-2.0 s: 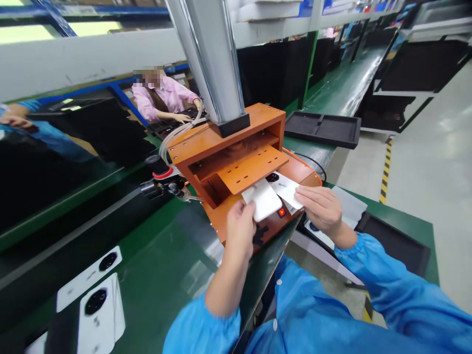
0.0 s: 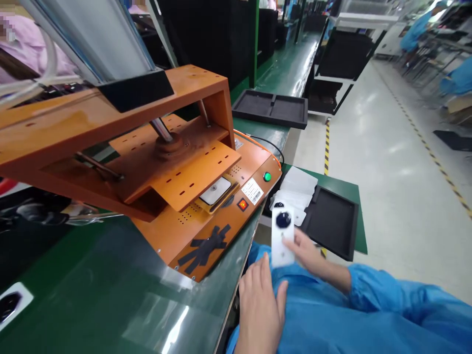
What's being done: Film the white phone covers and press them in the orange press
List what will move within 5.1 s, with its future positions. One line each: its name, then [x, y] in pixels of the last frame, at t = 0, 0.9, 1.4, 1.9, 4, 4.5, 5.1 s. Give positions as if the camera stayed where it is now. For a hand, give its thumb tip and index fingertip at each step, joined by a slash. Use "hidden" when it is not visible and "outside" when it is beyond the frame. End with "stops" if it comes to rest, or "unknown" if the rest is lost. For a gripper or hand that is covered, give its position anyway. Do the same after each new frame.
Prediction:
white phone cover: [282, 236] [283, 210] stops
white phone cover: outside outside outside outside [40, 260] outside outside
clear plastic film sheet: [161, 323] [161, 323] [142, 313] outside hidden hidden hidden
left hand: [277, 282]/[271, 264] outside [100, 319]/[92, 315] outside [12, 252]/outside outside outside
right hand: [285, 237]/[281, 231] [267, 248]/[260, 247] outside outside [188, 340]/[187, 346] [184, 349]/[183, 353] [114, 336]/[119, 341]

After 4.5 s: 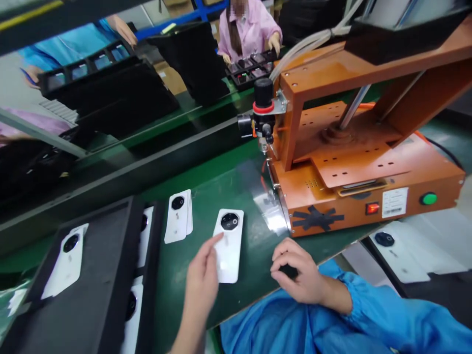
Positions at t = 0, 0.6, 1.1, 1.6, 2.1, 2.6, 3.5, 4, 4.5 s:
white phone cover: [363, 185] [363, 185] [363, 185] [363, 185] [363, 185] [363, 185] [363, 185] [363, 185] [364, 174]
white phone cover: [228, 245] [246, 255] [242, 253] [243, 252] [243, 251] [243, 251] [344, 311] outside [456, 236]
left hand: [215, 247]/[223, 234] [259, 285]/[249, 264] [260, 280]/[249, 261] [260, 279]/[248, 261] [261, 279]/[249, 261] [260, 281]/[250, 262] [291, 234]/[286, 222] [347, 204]/[328, 199] [371, 161]/[356, 161]
right hand: [275, 271]/[274, 273] [240, 224]/[240, 229] [233, 233]/[234, 239] [235, 229]/[236, 232] [234, 229]/[236, 232] [233, 236]/[232, 223] [388, 346]/[366, 327] outside outside/[459, 261]

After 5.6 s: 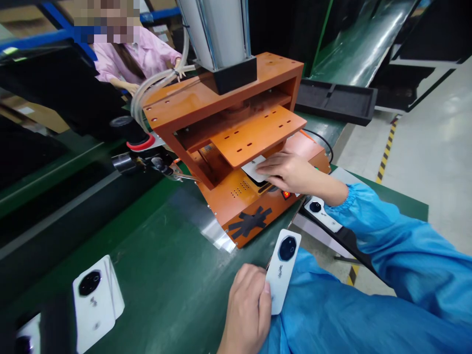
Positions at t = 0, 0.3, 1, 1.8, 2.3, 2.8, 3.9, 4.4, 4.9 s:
white phone cover: [282, 270] [282, 253] [300, 255] [323, 213] stops
white phone cover: [255, 169] [258, 170] [268, 177] stops
clear plastic film sheet: hidden hidden hidden hidden [221, 232] [199, 260] [193, 261] [193, 262] [192, 265]
left hand: [264, 284]/[271, 297] [262, 269]/[267, 275] [284, 269]/[286, 276] [291, 296]/[300, 290] [217, 230]/[211, 221] [218, 297]/[203, 272] [207, 295]/[209, 276] [212, 290]/[208, 280] [220, 303]/[210, 273]
right hand: [265, 177]/[256, 174] [281, 180]/[266, 172] [336, 231]/[322, 222] [328, 219]/[330, 210] [275, 283]/[263, 290] [249, 290]/[239, 291] [223, 287]/[221, 285] [209, 287]/[204, 281] [227, 297]/[223, 298]

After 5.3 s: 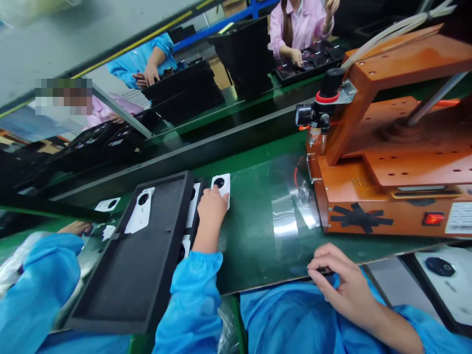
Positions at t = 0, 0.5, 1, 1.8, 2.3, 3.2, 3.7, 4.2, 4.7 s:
white phone cover: [220, 190] [217, 197] [274, 248] [269, 242] stops
left hand: [230, 197]/[222, 191] [218, 194]/[210, 193] [265, 253]/[251, 237] [293, 273]/[280, 252] [293, 271]/[279, 253] stops
right hand: [314, 270]/[312, 273] [293, 233]/[294, 241] [274, 222]/[275, 226] [258, 227]/[258, 233] [260, 226]/[261, 231] [260, 228]/[262, 232] [258, 228]/[259, 232] [259, 226]/[261, 232] [259, 227]/[261, 229]

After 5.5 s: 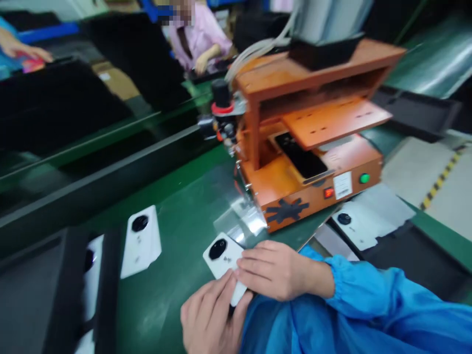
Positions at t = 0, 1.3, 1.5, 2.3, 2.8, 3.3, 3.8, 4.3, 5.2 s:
white phone cover: [301, 156] [304, 272] [303, 269] [296, 235] [343, 240] hidden hidden hidden hidden
white phone cover: [229, 267] [308, 160] [307, 162] [312, 173] stops
stack of white phone covers: [376, 213] [376, 213] [376, 213] [376, 213] [376, 213] [376, 217] [376, 218] [379, 218] [387, 211]
left hand: [241, 294]/[238, 278] [297, 268]/[299, 284] [295, 270]/[300, 280] [300, 252]/[299, 255] [341, 242]/[339, 247] [348, 211]/[342, 203] [354, 212]/[347, 207] [354, 214]/[349, 209] [359, 213]/[353, 205]
right hand: [256, 284]/[244, 282] [323, 165]/[311, 163] [324, 168]/[309, 167] [379, 197]/[368, 183] [371, 257]/[359, 252] [360, 242]/[360, 234] [358, 244]/[388, 234] [361, 244]/[376, 238] [363, 237]/[363, 225]

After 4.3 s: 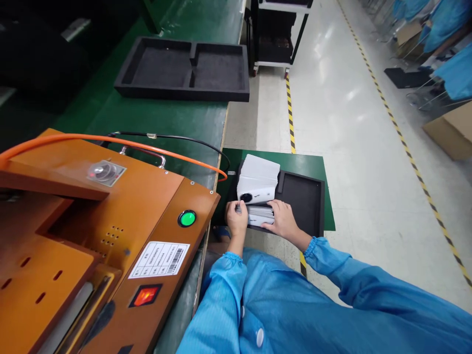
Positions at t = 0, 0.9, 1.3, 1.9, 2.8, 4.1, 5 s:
stack of white phone covers: [257, 195] [257, 186] [258, 181] [256, 183] [254, 185] outside outside
left hand: [243, 200]/[238, 197] [244, 199]/[237, 192] [243, 190]/[240, 184] [246, 194]/[237, 186] [240, 190]/[234, 182] outside outside
right hand: [262, 222]/[267, 206] [261, 211]/[255, 201] [256, 207]/[255, 196] [263, 206]/[270, 185] [261, 208]/[275, 189] outside outside

